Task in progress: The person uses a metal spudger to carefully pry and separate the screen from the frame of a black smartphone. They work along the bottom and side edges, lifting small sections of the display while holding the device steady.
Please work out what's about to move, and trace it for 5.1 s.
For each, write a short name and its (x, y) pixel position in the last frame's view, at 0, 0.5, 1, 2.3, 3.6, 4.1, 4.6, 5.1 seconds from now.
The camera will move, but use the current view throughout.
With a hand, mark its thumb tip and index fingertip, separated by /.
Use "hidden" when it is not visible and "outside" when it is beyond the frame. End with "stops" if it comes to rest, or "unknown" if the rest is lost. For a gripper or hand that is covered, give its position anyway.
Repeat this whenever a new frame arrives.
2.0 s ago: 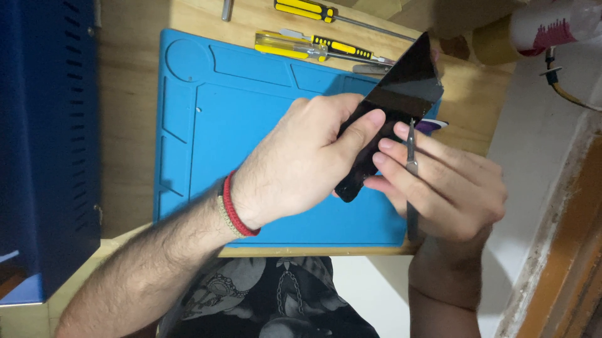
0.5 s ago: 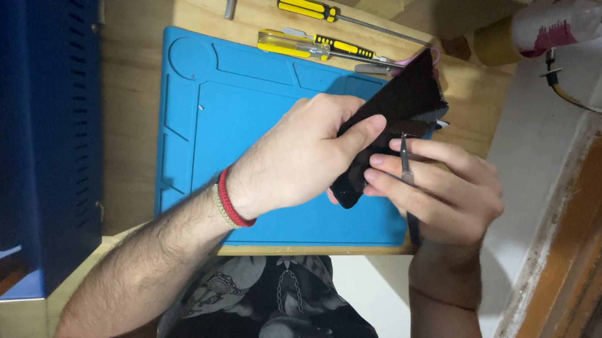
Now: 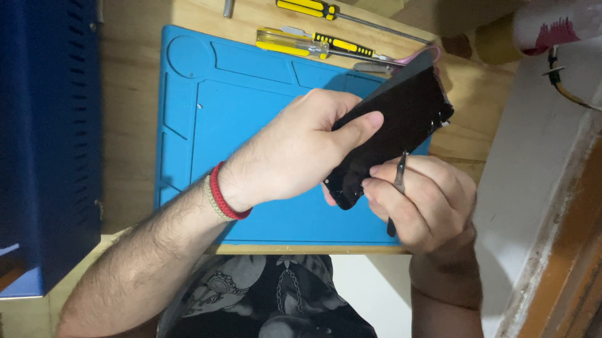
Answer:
black smartphone with cracked screen: (393, 127) (383, 131) (375, 55) (391, 55) (364, 43) (375, 49) (392, 58) (393, 63)
metal scalpel-like spudger: (398, 188) (387, 180) (408, 159) (456, 174) (411, 174) (502, 161) (499, 169) (496, 170)
left hand: (382, 118)/(359, 153) (371, 124)/(350, 153) (360, 55)/(361, 68) (394, 111)/(386, 47) (379, 86)/(360, 50) (387, 100)/(374, 39) (400, 118)/(389, 70) (403, 125)/(387, 85)
right hand: (372, 192)/(369, 182) (380, 172)/(368, 183) (382, 135)/(382, 133) (428, 153)/(413, 157) (369, 176)/(387, 177) (534, 173)/(495, 119) (474, 150)/(484, 149) (475, 150)/(484, 151)

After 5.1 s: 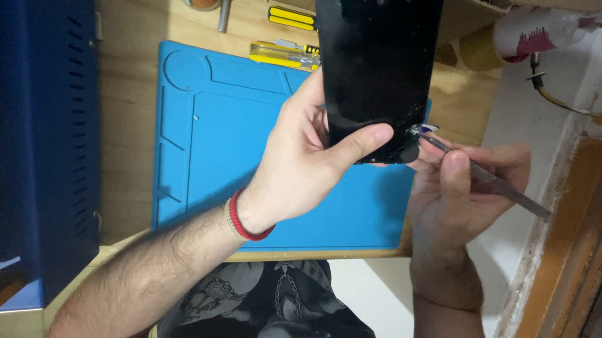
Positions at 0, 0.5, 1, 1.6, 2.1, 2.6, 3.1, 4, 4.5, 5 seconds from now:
black smartphone with cracked screen: (378, 75) (371, 73) (371, 75) (377, 74) (384, 74) (421, 73) (441, 85) (379, 54) (365, 67) (383, 73)
metal scalpel-like spudger: (480, 173) (473, 176) (474, 178) (471, 178) (482, 159) (462, 156) (458, 157) (375, 178) (419, 151) (529, 161)
left hand: (390, 133)/(373, 95) (388, 127)/(373, 88) (387, 127)/(374, 83) (387, 130)/(377, 80) (388, 136)/(377, 86) (386, 146)/(381, 129) (386, 149)/(394, 130) (374, 122)/(359, 80) (382, 124)/(361, 80) (391, 137)/(376, 95)
right hand: (459, 155)/(468, 155) (458, 154)/(467, 158) (454, 156)/(462, 163) (448, 152)/(457, 160) (421, 140)/(429, 131) (406, 135)/(414, 134) (403, 140)/(412, 134) (356, 169)/(364, 182) (397, 162)/(379, 155) (523, 155)/(534, 139)

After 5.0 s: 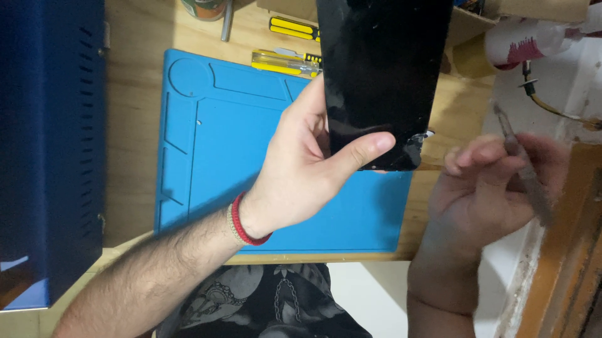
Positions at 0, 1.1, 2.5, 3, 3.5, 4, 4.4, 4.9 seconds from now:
black smartphone with cracked screen: (381, 80) (389, 81) (390, 83) (380, 81) (366, 77) (359, 76) (393, 76) (370, 77)
metal scalpel-like spudger: (522, 164) (503, 161) (499, 158) (493, 190) (433, 227) (489, 228) (446, 175) (466, 163)
left hand: (388, 140)/(374, 101) (397, 156)/(376, 77) (396, 158)/(377, 75) (389, 147)/(363, 65) (386, 143)/(361, 80) (387, 136)/(348, 67) (393, 151)/(370, 104) (389, 139)/(355, 69)
right hand: (515, 159)/(526, 143) (478, 146)/(489, 148) (463, 145)/(472, 148) (450, 161)/(477, 169) (409, 190)/(429, 199) (477, 204)/(490, 204) (410, 150)/(418, 144) (441, 153)/(446, 153)

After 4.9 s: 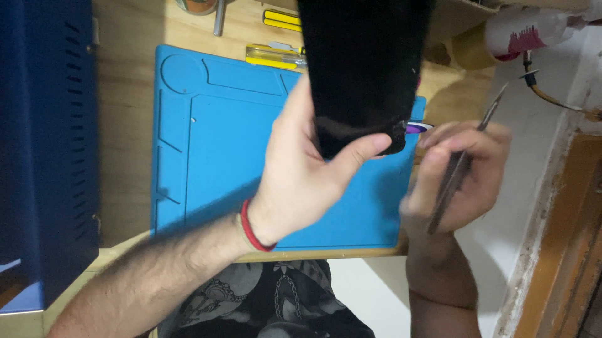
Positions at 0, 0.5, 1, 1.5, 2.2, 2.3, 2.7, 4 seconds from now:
black smartphone with cracked screen: (365, 70) (368, 77) (366, 77) (387, 79) (390, 79) (391, 79) (391, 80) (370, 75)
metal scalpel-like spudger: (465, 158) (372, 191) (484, 183) (491, 165) (501, 170) (502, 170) (501, 169) (426, 223)
left hand: (386, 134)/(349, 63) (390, 144)/(360, 64) (390, 147)/(360, 74) (398, 153)/(376, 80) (399, 152)/(375, 79) (400, 153)/(378, 83) (398, 153)/(375, 85) (388, 140)/(366, 80)
right hand: (439, 148)/(444, 148) (357, 160)/(365, 168) (473, 144)/(484, 133) (491, 172)/(474, 154) (452, 150)/(465, 151) (452, 150)/(466, 149) (446, 149)/(462, 151) (397, 167)/(408, 181)

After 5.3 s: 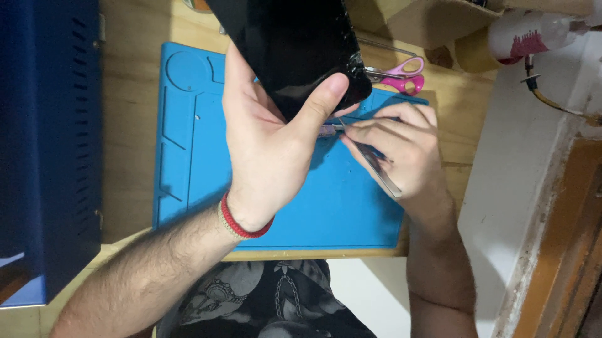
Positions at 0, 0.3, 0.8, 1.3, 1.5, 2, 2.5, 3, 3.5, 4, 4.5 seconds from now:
black smartphone with cracked screen: (296, 47) (297, 47) (301, 47) (303, 46) (303, 47) (300, 47) (301, 46) (316, 51) (343, 56) (352, 59) (349, 56)
metal scalpel-like spudger: (369, 158) (399, 147) (380, 150) (414, 154) (425, 143) (357, 164) (390, 155) (452, 134) (475, 133) (469, 145) (471, 151)
purple and white toothbrush: (339, 129) (339, 129) (339, 129) (339, 129) (339, 129) (332, 140) (357, 145) (412, 145) stops
left hand: (340, 76)/(284, 24) (341, 77)/(284, 23) (344, 82)/(293, 26) (347, 83)/(294, 23) (345, 83)/(292, 23) (345, 82)/(291, 23) (344, 80)/(292, 24) (360, 91)/(306, 27) (365, 110)/(321, 37) (372, 113)/(322, 29) (371, 112)/(331, 32)
right hand: (343, 138)/(344, 137) (360, 120)/(366, 114) (355, 119)/(345, 126) (388, 128)/(373, 116) (391, 130)/(389, 113) (338, 140)/(335, 129) (362, 146)/(355, 135) (406, 126)/(405, 117) (442, 124)/(437, 118) (430, 137)/(436, 126) (430, 147)/(432, 137)

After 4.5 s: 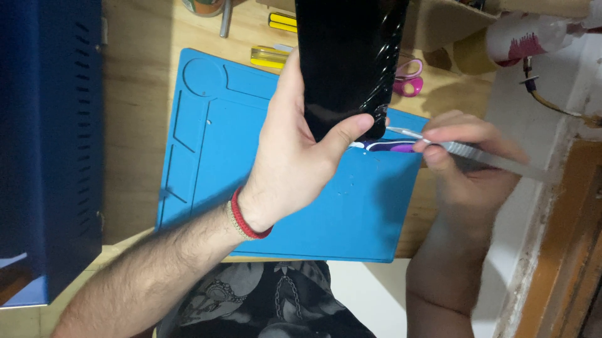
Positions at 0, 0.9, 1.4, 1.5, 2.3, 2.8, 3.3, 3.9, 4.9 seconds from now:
black smartphone with cracked screen: (348, 58) (371, 67) (389, 73) (394, 75) (364, 78) (381, 81) (333, 51) (347, 49) (389, 77)
metal scalpel-like spudger: (468, 152) (482, 157) (479, 164) (478, 164) (501, 140) (451, 152) (369, 146) (454, 147) (502, 152)
left hand: (370, 114)/(330, 35) (381, 130)/(359, 50) (385, 140)/(365, 54) (388, 142)/(368, 57) (372, 130)/(367, 53) (386, 136)/(369, 53) (360, 96)/(311, 15) (372, 107)/(315, 17) (399, 155)/(361, 52)
right hand: (428, 148)/(431, 139) (436, 158)/(437, 149) (423, 165)/(424, 157) (421, 165)/(422, 158) (486, 133)/(475, 117) (422, 136)/(418, 140) (361, 97)/(363, 113) (439, 116)/(429, 127) (458, 142)/(463, 145)

